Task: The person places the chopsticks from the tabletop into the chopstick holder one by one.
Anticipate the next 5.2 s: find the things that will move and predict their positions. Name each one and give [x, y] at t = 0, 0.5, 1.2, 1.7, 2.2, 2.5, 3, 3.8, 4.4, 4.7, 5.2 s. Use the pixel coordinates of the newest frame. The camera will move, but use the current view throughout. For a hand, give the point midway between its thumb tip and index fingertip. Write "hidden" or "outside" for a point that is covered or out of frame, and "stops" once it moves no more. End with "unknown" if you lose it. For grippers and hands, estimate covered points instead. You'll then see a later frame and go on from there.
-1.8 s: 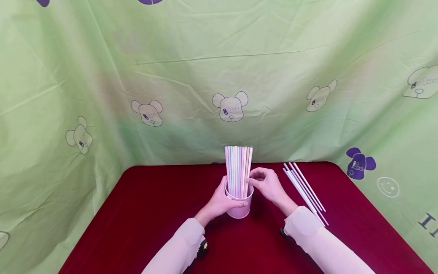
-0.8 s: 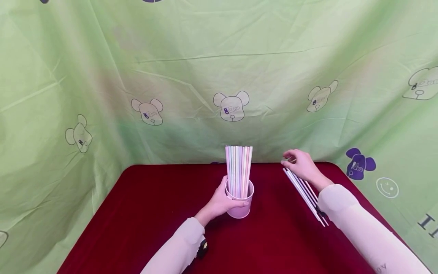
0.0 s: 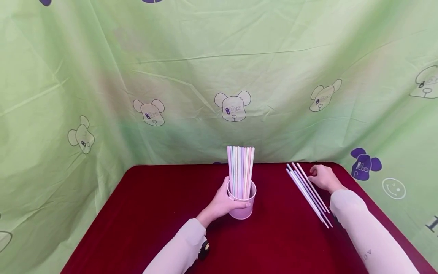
pale yellow chopstick: [313, 188] [313, 188] [315, 188] [317, 187] [306, 176] [298, 168] [285, 157] [262, 158] [254, 172] [252, 174] [251, 179]
right hand: [316, 176] [318, 181] [320, 183] [320, 181] [310, 169] [303, 162] [290, 150] [267, 154] [258, 172] [256, 174] [256, 178]

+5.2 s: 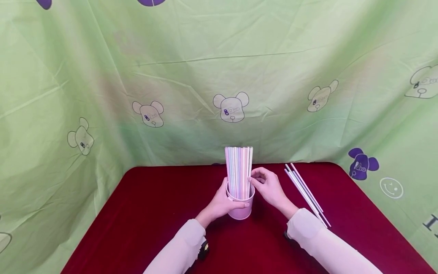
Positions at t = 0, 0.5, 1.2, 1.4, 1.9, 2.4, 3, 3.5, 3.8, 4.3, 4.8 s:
right hand: [255, 178] [255, 179] [277, 163] [287, 162] [304, 170] [310, 179] [311, 183] [315, 184] [318, 185] [320, 186] [315, 177]

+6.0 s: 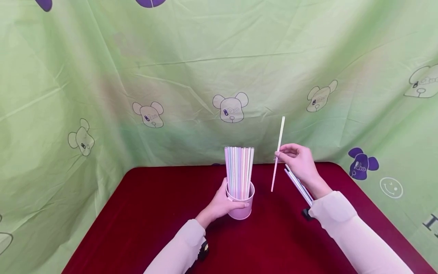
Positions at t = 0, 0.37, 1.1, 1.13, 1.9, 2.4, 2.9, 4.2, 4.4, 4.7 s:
pink chopstick: [278, 154] [266, 150] [251, 167] [250, 168] [248, 176] stops
right hand: [282, 152] [270, 149] [255, 167] [255, 168] [252, 176] [253, 180] [267, 167] [310, 185] [312, 187] [314, 189]

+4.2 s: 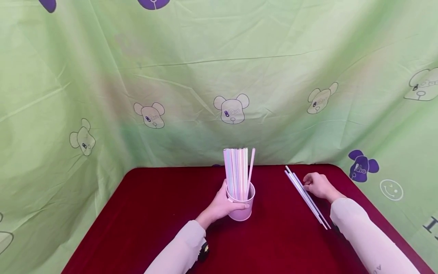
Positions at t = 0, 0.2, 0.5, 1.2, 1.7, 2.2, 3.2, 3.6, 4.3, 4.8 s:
lavender chopstick: [312, 200] [313, 200] [314, 201] [319, 201] [314, 192] [296, 173] [266, 156] [253, 171] [249, 179] [249, 180]
right hand: [310, 186] [312, 189] [314, 191] [322, 193] [318, 183] [304, 163] [273, 152] [259, 166] [254, 175] [255, 176]

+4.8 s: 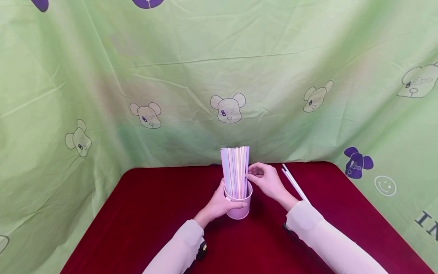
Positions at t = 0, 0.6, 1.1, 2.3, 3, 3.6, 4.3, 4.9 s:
mint green chopstick: [298, 187] [298, 187] [298, 187] [299, 187] [301, 187] [305, 187] [295, 172] [277, 153]
right hand: [252, 174] [274, 166] [292, 169] [304, 184] [306, 182] [311, 184] [301, 166] [282, 148]

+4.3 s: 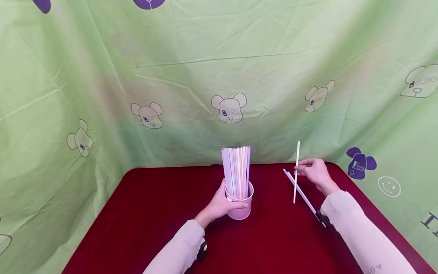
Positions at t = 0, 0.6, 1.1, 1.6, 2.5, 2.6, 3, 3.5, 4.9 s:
mint green chopstick: [296, 172] [278, 153] [262, 154] [252, 168] [248, 175] stops
right hand: [302, 166] [283, 148] [267, 151] [256, 167] [252, 176] [252, 176] [253, 176] [274, 166] [308, 187]

